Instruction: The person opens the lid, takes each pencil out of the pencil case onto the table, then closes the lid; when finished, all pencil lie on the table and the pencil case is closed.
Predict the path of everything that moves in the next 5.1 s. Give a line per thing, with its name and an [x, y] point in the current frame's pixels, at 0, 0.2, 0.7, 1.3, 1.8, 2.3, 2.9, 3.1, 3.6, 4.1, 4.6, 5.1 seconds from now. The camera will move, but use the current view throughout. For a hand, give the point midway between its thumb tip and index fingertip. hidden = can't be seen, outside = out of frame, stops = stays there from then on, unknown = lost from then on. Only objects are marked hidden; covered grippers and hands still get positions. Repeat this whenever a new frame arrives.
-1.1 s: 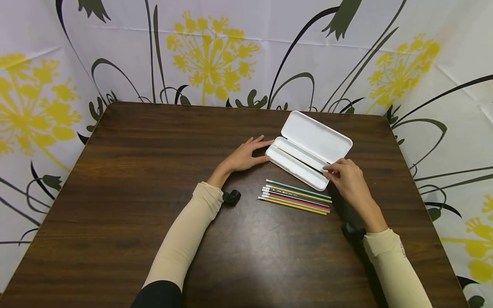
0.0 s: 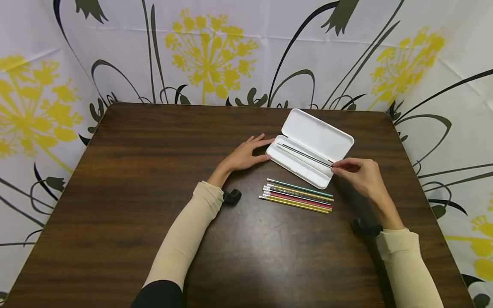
black striped pencil: [305, 155] [310, 154] [307, 177] [300, 190] [298, 194] stops
right hand: [322, 168] [328, 170] [331, 188] [322, 197] [320, 186] [314, 171] stops

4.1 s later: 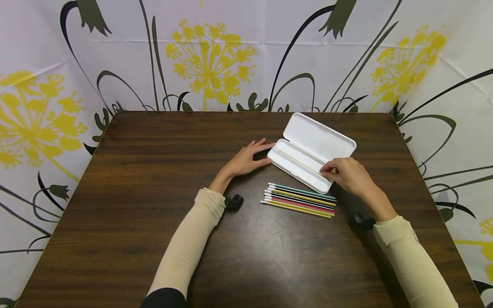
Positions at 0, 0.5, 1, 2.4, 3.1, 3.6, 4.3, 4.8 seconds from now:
red striped pencil: [301, 162] [304, 162] [305, 161] [296, 212] stops
right hand: [311, 174] [313, 174] [313, 173] [320, 220] [318, 202] [311, 173] [315, 171] [321, 173]

